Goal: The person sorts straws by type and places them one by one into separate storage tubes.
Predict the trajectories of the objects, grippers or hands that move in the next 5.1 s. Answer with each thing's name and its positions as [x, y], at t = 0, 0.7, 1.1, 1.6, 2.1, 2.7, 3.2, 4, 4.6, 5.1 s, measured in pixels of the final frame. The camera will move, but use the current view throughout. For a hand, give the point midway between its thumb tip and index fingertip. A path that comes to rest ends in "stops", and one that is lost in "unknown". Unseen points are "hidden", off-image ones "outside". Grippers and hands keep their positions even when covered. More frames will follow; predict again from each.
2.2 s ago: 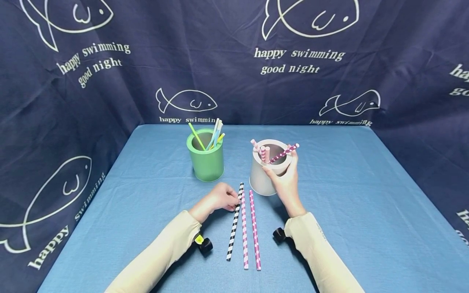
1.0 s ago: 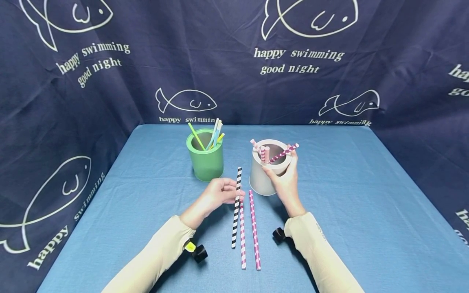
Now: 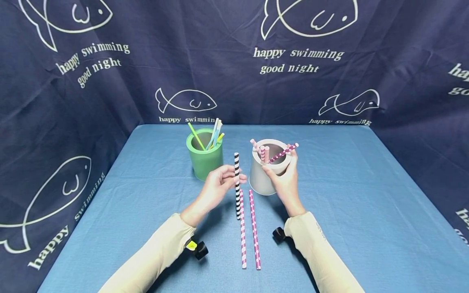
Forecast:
black and white striped straw: [237, 187] [238, 169] [238, 158] [240, 148] [250, 144] [258, 149] [261, 156] stops
left hand: [245, 176] [246, 161] [245, 151] [240, 140] [252, 139] [264, 143] [262, 144] [248, 187] [251, 218] [251, 212]

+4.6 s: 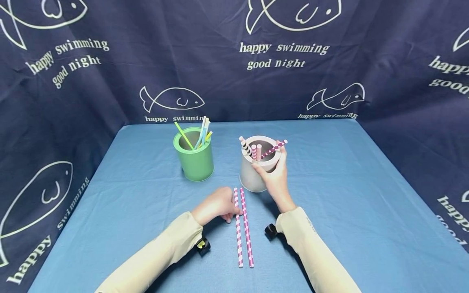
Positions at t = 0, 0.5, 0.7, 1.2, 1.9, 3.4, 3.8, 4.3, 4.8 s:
pink and white striped straw: [238, 226] [236, 220] [234, 217] [232, 207] [230, 201] [230, 146] [240, 145] [248, 148] [251, 151]
left hand: [242, 216] [242, 210] [240, 206] [237, 196] [238, 192] [237, 144] [246, 144] [254, 146] [254, 146]

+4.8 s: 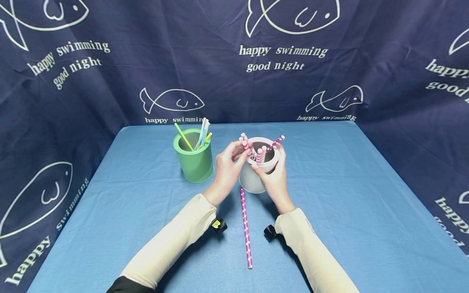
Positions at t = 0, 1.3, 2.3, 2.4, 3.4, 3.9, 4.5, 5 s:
magenta straw with white spots: [246, 227] [246, 227] [246, 227] [246, 228] [242, 226] [238, 217] [237, 184] [235, 156]
left hand: [253, 147] [247, 169] [250, 204] [250, 205] [250, 208] [243, 195] [239, 168] [232, 146]

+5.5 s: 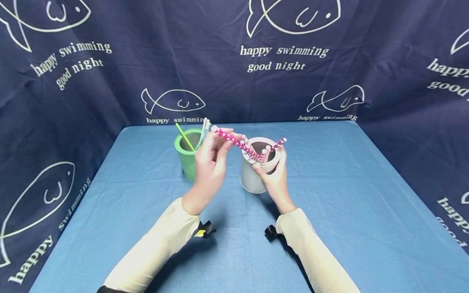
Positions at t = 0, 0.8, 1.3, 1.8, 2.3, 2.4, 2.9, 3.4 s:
magenta straw with white spots: [240, 145] [253, 149] [254, 151] stops
left hand: [236, 136] [254, 141] [253, 144] [258, 151] [258, 152] [258, 153] [258, 153] [255, 162]

